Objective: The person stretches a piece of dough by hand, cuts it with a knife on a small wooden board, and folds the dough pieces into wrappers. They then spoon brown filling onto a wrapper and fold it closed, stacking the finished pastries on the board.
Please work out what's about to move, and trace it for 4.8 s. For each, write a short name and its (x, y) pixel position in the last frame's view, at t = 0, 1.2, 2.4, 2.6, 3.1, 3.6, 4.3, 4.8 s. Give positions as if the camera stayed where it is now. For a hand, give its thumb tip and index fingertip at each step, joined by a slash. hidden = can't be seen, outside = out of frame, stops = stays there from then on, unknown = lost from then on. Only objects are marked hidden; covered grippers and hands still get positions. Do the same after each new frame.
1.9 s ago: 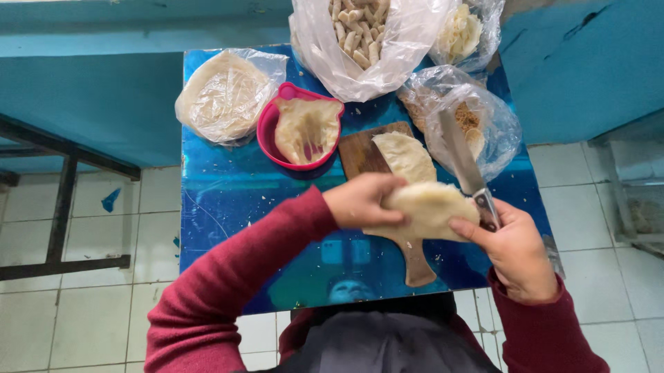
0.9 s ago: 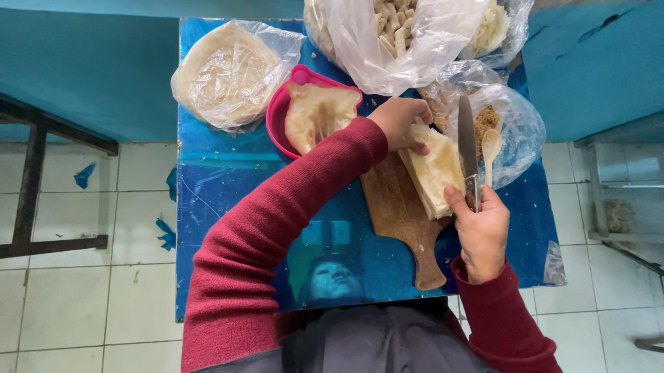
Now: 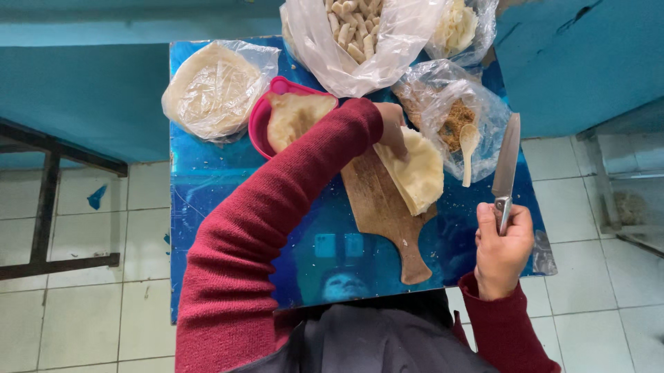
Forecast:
kitchen knife: (505, 176) (435, 203) (406, 198) (408, 202) (413, 212) (418, 221) (497, 183) (497, 200)
stack of pale dough wrappers: (416, 171) (395, 187) (411, 186) stops
wedge-shaped stack of dough wrappers: hidden hidden hidden hidden hidden hidden (372, 198) (379, 215)
left hand: (403, 161)/(393, 146) (371, 197)/(350, 180) (362, 214)/(409, 184) (369, 208)/(409, 183) (391, 189)/(409, 182) (396, 181)/(409, 176) (382, 197)/(360, 182) (378, 225)/(373, 190)
right hand: (483, 206)/(495, 211) (440, 236)/(447, 210) (417, 231)/(417, 204) (410, 211)/(410, 184) (406, 227)/(408, 198) (430, 255)/(430, 230) (485, 205)/(503, 193) (379, 236)/(370, 193)

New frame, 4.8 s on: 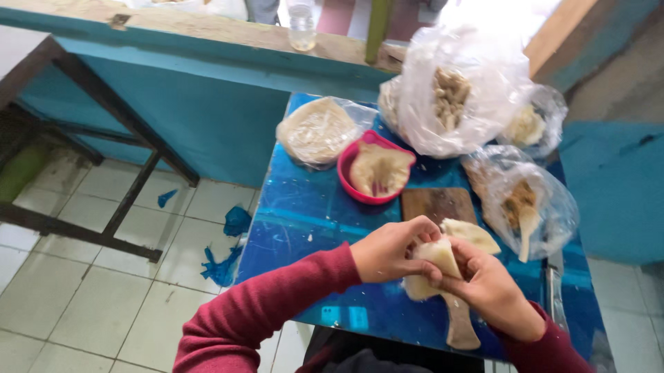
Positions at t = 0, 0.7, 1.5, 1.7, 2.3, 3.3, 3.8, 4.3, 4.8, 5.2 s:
stack of pale dough wrappers: (470, 236) (470, 236) (470, 236) (470, 236) (470, 236) (470, 236) (470, 236) (464, 248) (458, 241) (316, 136)
wedge-shaped stack of dough wrappers: (434, 264) (368, 243) (391, 98) (336, 123) (313, 218) (303, 177) (317, 197) hidden hidden hidden
clear plastic bag of round wrappers: (322, 131) (329, 120) (328, 118) (326, 108) (310, 162) (309, 176) (313, 182) (313, 150) (307, 150) (313, 155)
left hand: (434, 269)/(435, 238) (304, 119)/(311, 113) (311, 62)/(321, 75) (314, 55)/(324, 64) (302, 196)/(305, 162) (337, 235)/(336, 219) (322, 249)/(322, 240) (286, 165)/(306, 155) (326, 185)/(330, 164) (284, 181)/(273, 180)
right hand: (431, 283)/(428, 243) (365, 246)/(360, 231) (382, 111)/(394, 86) (339, 126)/(337, 105) (311, 218)/(306, 196) (307, 190)/(305, 160) (344, 260)/(337, 228) (466, 257)/(456, 225) (451, 243)/(444, 219) (339, 124)/(335, 117)

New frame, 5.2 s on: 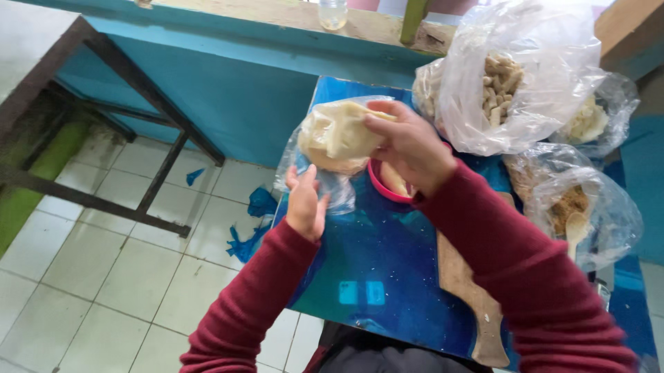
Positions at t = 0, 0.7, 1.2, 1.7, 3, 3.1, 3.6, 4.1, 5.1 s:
stack of pale dough wrappers: (345, 130) (326, 150) (341, 142) (335, 137) (461, 211) (461, 214) (454, 215) (437, 201) (450, 201)
thin translucent dough wrapper: hidden hidden hidden hidden hidden hidden (528, 188) (482, 223) (482, 223)
left hand: (310, 171)/(298, 168) (303, 173)/(316, 171) (332, 145)/(325, 130) (314, 141)/(319, 121) (443, 225)/(462, 201) (447, 229)/(463, 202) (439, 227)/(445, 195) (430, 219)/(424, 184) (433, 218)/(435, 181)
right hand: (371, 116)/(366, 107) (347, 145)/(355, 136) (357, 131)/(364, 124) (355, 127)/(358, 119) (469, 228)/(466, 219) (471, 229)/(469, 224) (550, 180)/(544, 179) (461, 253)/(462, 222) (566, 306)/(595, 294)

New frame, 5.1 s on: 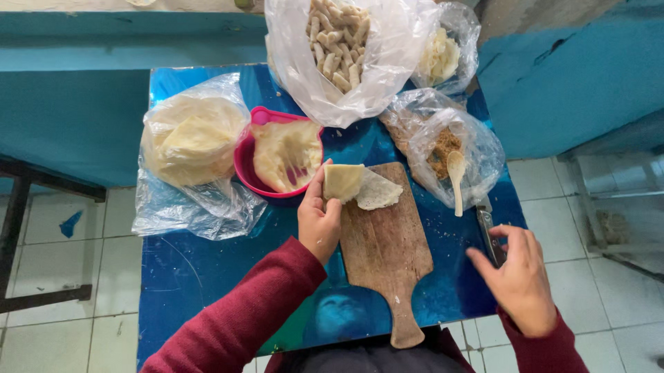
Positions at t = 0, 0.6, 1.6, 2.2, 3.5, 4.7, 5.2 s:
kitchen knife: (487, 223) (506, 167) hidden hidden hidden hidden hidden
stack of pale dough wrappers: (343, 182) (354, 183) (352, 184) (357, 185) (370, 193) (324, 202) (331, 209)
thin translucent dough wrapper: (379, 191) (379, 191) (379, 191) (379, 191) hidden (369, 203) (372, 204)
left hand: (337, 200)/(328, 160) (344, 199)/(344, 160) (342, 199)/(343, 163) (346, 201)/(348, 164) (367, 217)/(348, 166) (318, 226)/(293, 180) (325, 228)/(306, 183)
right hand: (474, 245)/(494, 227) (505, 174)/(510, 167) (476, 135)/(480, 122) (477, 143)/(473, 123) (379, 216)/(378, 207) (383, 218)/(386, 211) (387, 204)/(394, 197)

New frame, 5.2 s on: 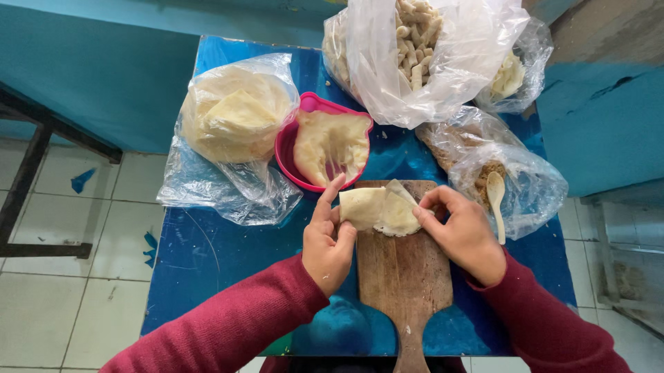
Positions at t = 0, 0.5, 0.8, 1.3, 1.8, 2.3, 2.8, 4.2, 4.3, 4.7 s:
thin translucent dough wrapper: (398, 210) (407, 218) (404, 218) (404, 219) (406, 221) (407, 220) (408, 221) (413, 214) stops
right hand: (418, 213)/(425, 207) (422, 228)/(428, 209) (410, 213)/(415, 209) (409, 209)/(416, 208) (407, 211)/(410, 206) (413, 197)/(416, 195) (409, 201)/(414, 197) (405, 195)/(408, 188) (406, 191)/(406, 182) (401, 194)/(406, 186)

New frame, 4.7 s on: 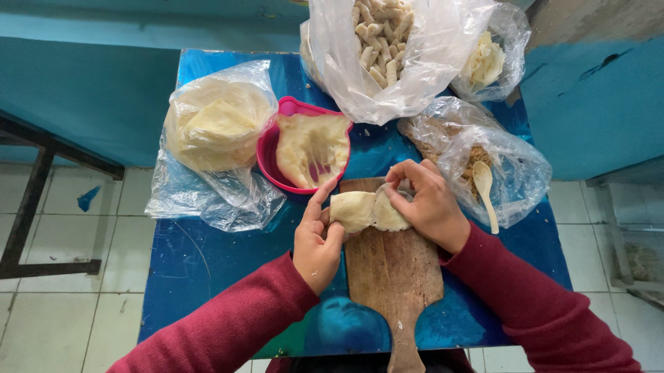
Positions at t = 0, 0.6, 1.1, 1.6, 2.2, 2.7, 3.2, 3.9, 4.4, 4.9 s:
stack of pale dough wrappers: (352, 210) (366, 215) (367, 214) (368, 218) (385, 249) (376, 274) stops
thin pale dough wrapper: hidden hidden hidden hidden (405, 213) (402, 208) (373, 224) (374, 231) (371, 230) (379, 225)
left hand: (341, 226)/(334, 177) (354, 244)/(334, 176) (358, 240)/(330, 176) (360, 241)/(331, 177) (359, 260)/(363, 189) (381, 258)/(370, 234) (365, 231)/(375, 228) (374, 244)/(372, 234) (375, 242)/(373, 234) (364, 227)/(363, 223)
right hand: (388, 190)/(392, 182) (376, 234)/(373, 222) (380, 238)/(375, 228) (382, 245)/(380, 227) (415, 190)/(410, 184) (420, 204)/(418, 180) (388, 257)/(393, 232) (396, 246)/(390, 238) (389, 243)/(387, 235) (382, 236)/(383, 224)

